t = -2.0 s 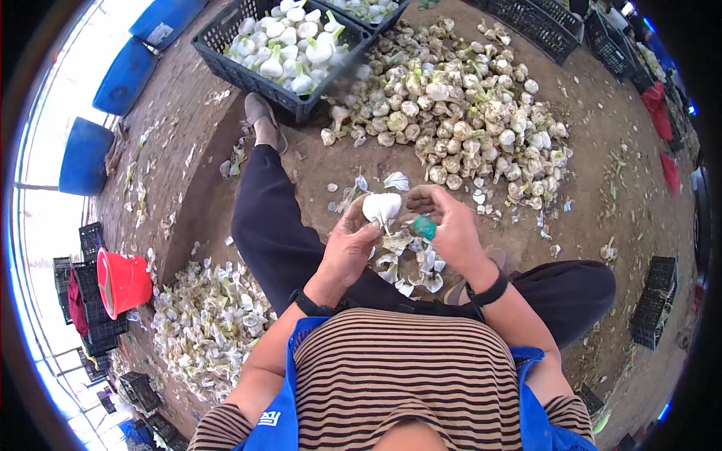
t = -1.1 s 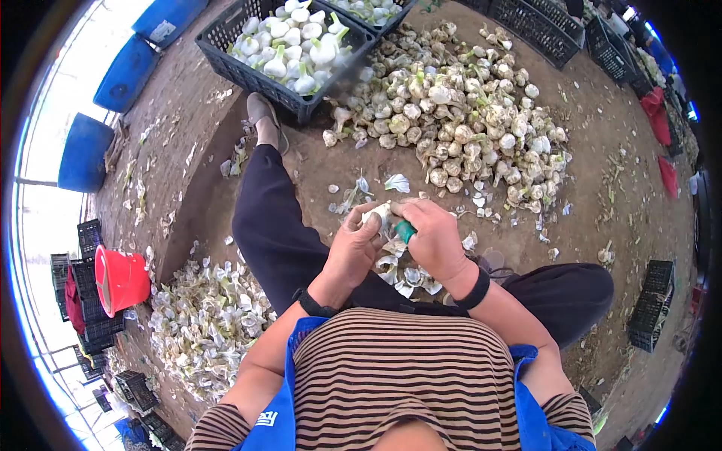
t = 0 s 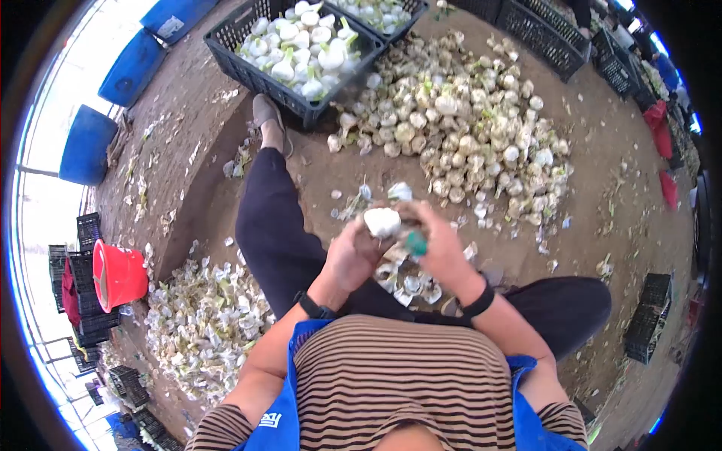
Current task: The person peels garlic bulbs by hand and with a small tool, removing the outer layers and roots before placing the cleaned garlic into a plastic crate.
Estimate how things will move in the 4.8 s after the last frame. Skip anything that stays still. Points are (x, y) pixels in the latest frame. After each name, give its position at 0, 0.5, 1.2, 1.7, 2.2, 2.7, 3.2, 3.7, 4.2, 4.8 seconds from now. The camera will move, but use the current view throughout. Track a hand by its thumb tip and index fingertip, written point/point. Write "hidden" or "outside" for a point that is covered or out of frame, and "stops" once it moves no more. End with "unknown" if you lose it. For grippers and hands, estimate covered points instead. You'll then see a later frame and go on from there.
small green-handled knife: (415, 241) (448, 130) (396, 136) (412, 203) (409, 226) (405, 232) (470, 194) (391, 237) (437, 245) (441, 210)
small white garlic bulb: (381, 222) (432, 131) hidden hidden hidden hidden hidden hidden hidden hidden
garlic bulb with short stem: hidden hidden (394, 129) (380, 204) (383, 219) (379, 222) (377, 237) (369, 225) (384, 238) (361, 132)
left hand: (363, 218)/(384, 206) (369, 220)/(376, 212) (371, 205)/(376, 196) (368, 205)/(379, 195) (390, 242)/(377, 201) (363, 216)/(385, 207) (360, 240)/(384, 216) (358, 215)/(377, 213) (386, 246)/(389, 220) (341, 119)/(362, 122)
right hand: (399, 236)/(403, 207) (430, 133)/(427, 131) (401, 131)/(400, 118) (394, 195)/(392, 189) (396, 214)/(395, 210) (398, 223)/(399, 217) (459, 186)/(463, 177) (397, 231)/(386, 220) (451, 242)/(450, 237) (442, 211)/(440, 208)

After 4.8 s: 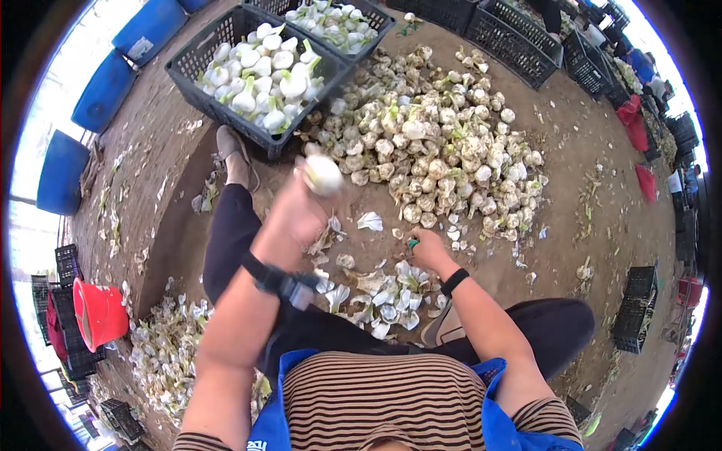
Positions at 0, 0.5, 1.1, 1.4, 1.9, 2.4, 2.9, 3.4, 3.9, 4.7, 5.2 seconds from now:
small green-handled knife: (413, 242) (410, 140) (387, 280) (384, 273) (384, 277) (404, 266) (371, 282) (406, 270) (403, 272) (404, 235) (390, 277)
garlic bulb with long green stem: hidden (411, 131) (362, 271) (355, 271) (350, 266) (358, 276) (346, 267) (362, 290) (354, 240) hidden hidden
garlic bulb with green stem: hidden hidden hidden hidden hidden hidden hidden hidden hidden (377, 231) (360, 270)
left hand: (301, 162)/(324, 163) (339, 220)/(348, 216) (373, 293)/(350, 256) (360, 288)/(344, 259) (350, 281)/(345, 255) (338, 276)/(362, 263) (327, 261)/(352, 259) (370, 306)/(367, 268) (345, 228)/(356, 230) (371, 241)/(368, 225) (374, 292)/(352, 252)
right hand: (413, 243)/(411, 240) (419, 137)/(420, 119) (371, 274)/(367, 268) (368, 266)/(365, 266) (372, 264)/(369, 243) (392, 261)/(393, 244) (367, 277)/(364, 262) (420, 264)/(418, 257) (406, 268)/(399, 263) (396, 230)/(396, 222) (376, 265)/(375, 258)

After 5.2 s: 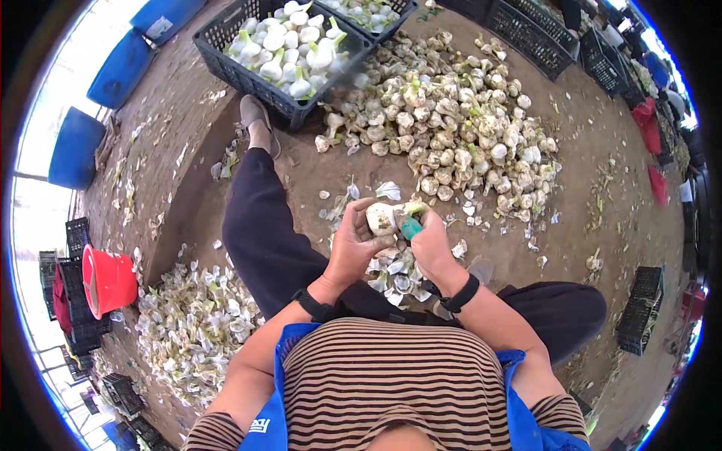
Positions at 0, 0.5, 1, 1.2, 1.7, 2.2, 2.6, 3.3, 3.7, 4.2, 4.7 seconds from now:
small green-handled knife: (411, 228) (415, 220) (408, 230) (407, 236) (428, 235) (429, 223) (421, 189) (418, 226) (420, 229) (454, 206) (411, 232)
garlic bulb with green stem: (382, 219) (382, 216) (381, 217) (381, 224) (395, 235) (318, 88) hidden hidden hidden hidden hidden
garlic bulb with pale green stem: (429, 185) (429, 185) (429, 185) (429, 185) (429, 185) (429, 185) (411, 190) (392, 221) (388, 214) (396, 228) (381, 222)
left hand: (395, 239)/(376, 200) (371, 217)/(382, 208) (371, 210)/(385, 206) (371, 213)/(386, 212) (401, 251)/(389, 216) (293, 82)/(323, 77) (386, 167)/(390, 168) (407, 242)/(386, 203) (381, 208)/(392, 202) (389, 228)/(397, 210) (376, 212)/(388, 210)
right hand: (398, 215)/(397, 209) (405, 213)/(401, 197) (403, 222)/(404, 211) (413, 227)/(404, 216) (418, 231)/(412, 220) (433, 223)/(431, 216) (423, 189)/(423, 182) (410, 218)/(404, 212) (411, 220)/(410, 207) (442, 209)/(443, 201) (412, 225)/(407, 215)

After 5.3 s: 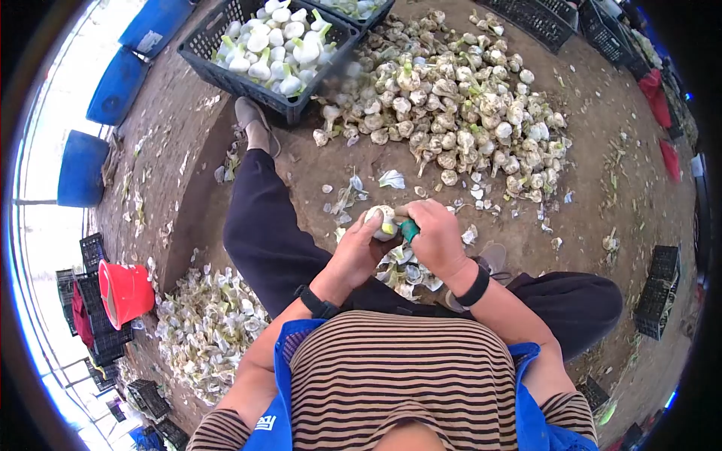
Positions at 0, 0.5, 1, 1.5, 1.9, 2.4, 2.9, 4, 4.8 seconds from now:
small green-handled knife: (408, 229) (434, 223) (439, 206) (447, 156) (442, 178) (419, 214) (421, 211) (417, 215) (460, 185)
garlic bulb with pale green stem: (381, 222) (395, 242) (373, 176) hidden hidden hidden hidden hidden hidden
large garlic bulb with green stem: hidden hidden hidden hidden (421, 180) (391, 208) (391, 208) (389, 206) (395, 228)
left hand: (374, 211)/(392, 212) (398, 253)/(399, 224) (358, 159)/(375, 164) (354, 111)/(362, 112) (388, 187)/(388, 183) (403, 231)/(380, 192) (363, 199)/(385, 196) (397, 224)/(377, 187) (382, 221)/(400, 203)
right hand: (411, 223)/(403, 212) (442, 207)/(439, 199) (438, 203)/(437, 198) (448, 159)/(456, 154) (434, 177)/(433, 167) (405, 204)/(402, 199) (418, 202)/(419, 194) (402, 206)/(410, 197) (460, 177)/(462, 171)

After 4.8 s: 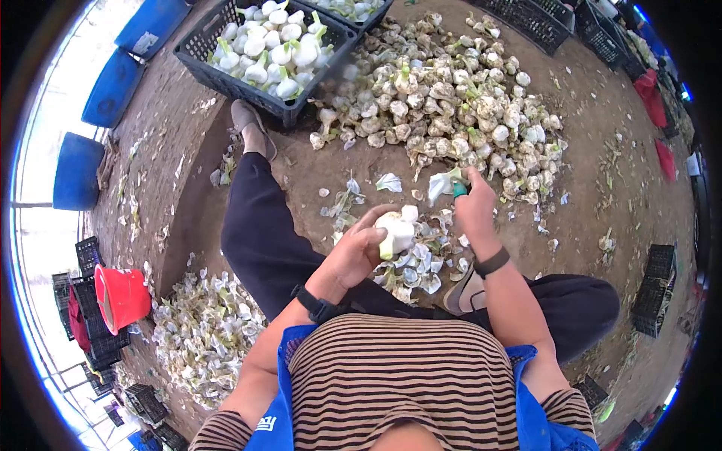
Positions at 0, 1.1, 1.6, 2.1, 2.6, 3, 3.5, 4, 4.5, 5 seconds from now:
small green-handled knife: (459, 189) (402, 234) (417, 232) (420, 217) (455, 201) (425, 267) (510, 221) (446, 206) (387, 241) (387, 230)
large garlic bulb with green stem: (394, 232) (380, 224) (381, 215) (393, 220) (462, 226) (502, 229) (508, 217) (423, 206) (361, 231) (355, 213)
left hand: (383, 227)/(400, 209) (371, 214)/(385, 211) (358, 207)/(380, 205) (393, 239)/(388, 221) (366, 213)/(367, 205) (366, 204)/(367, 199) (385, 200)/(384, 195) (404, 211)/(397, 197) (358, 211)/(373, 213) (347, 194)/(365, 190)
right hand: (459, 182)/(460, 175) (409, 224)/(406, 216) (402, 221)/(398, 201) (418, 211)/(413, 202) (443, 189)/(445, 180) (434, 263)/(428, 260) (513, 219)/(528, 210) (446, 205)/(433, 198) (384, 236)/(376, 222) (384, 222)/(375, 204)

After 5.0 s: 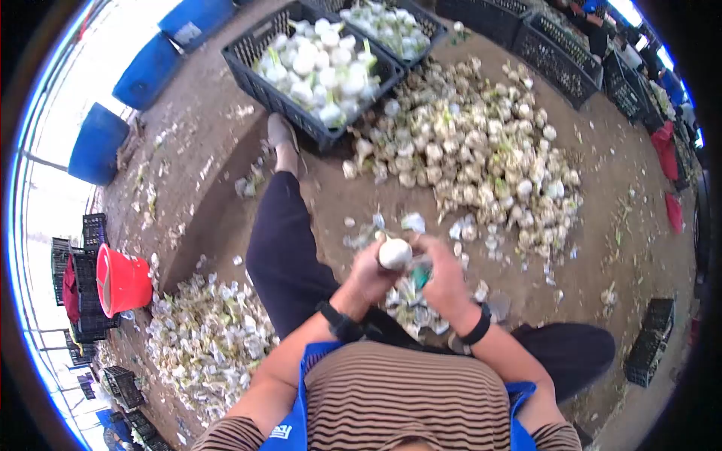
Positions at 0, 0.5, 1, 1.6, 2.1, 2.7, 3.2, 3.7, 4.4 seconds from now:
small green-handled knife: (421, 274) (422, 287) (473, 232) (450, 275) (436, 271) (438, 265) (443, 269) (461, 273) (424, 270)
large garlic bulb with green stem: (394, 254) (284, 53) hidden hidden hidden hidden hidden hidden hidden
small garlic bulb with thin stem: (468, 232) (468, 232) (480, 231) (418, 258) (413, 259) (415, 258) (417, 259) (422, 264) (400, 257)
left hand: (385, 233)/(403, 232) (267, 78)/(283, 73) (393, 217)/(398, 216) (427, 272)/(422, 251) (418, 274)/(408, 246) (427, 273)/(412, 246) (404, 247)/(420, 249) (411, 258)/(425, 252) (396, 245)/(410, 247)
right hand: (419, 265)/(414, 248) (429, 288)/(424, 282) (479, 234)/(488, 225) (438, 264)/(445, 251) (430, 262)/(431, 254) (427, 257)/(429, 253) (434, 260)/(436, 253) (446, 261)/(442, 256) (426, 261)/(422, 251)

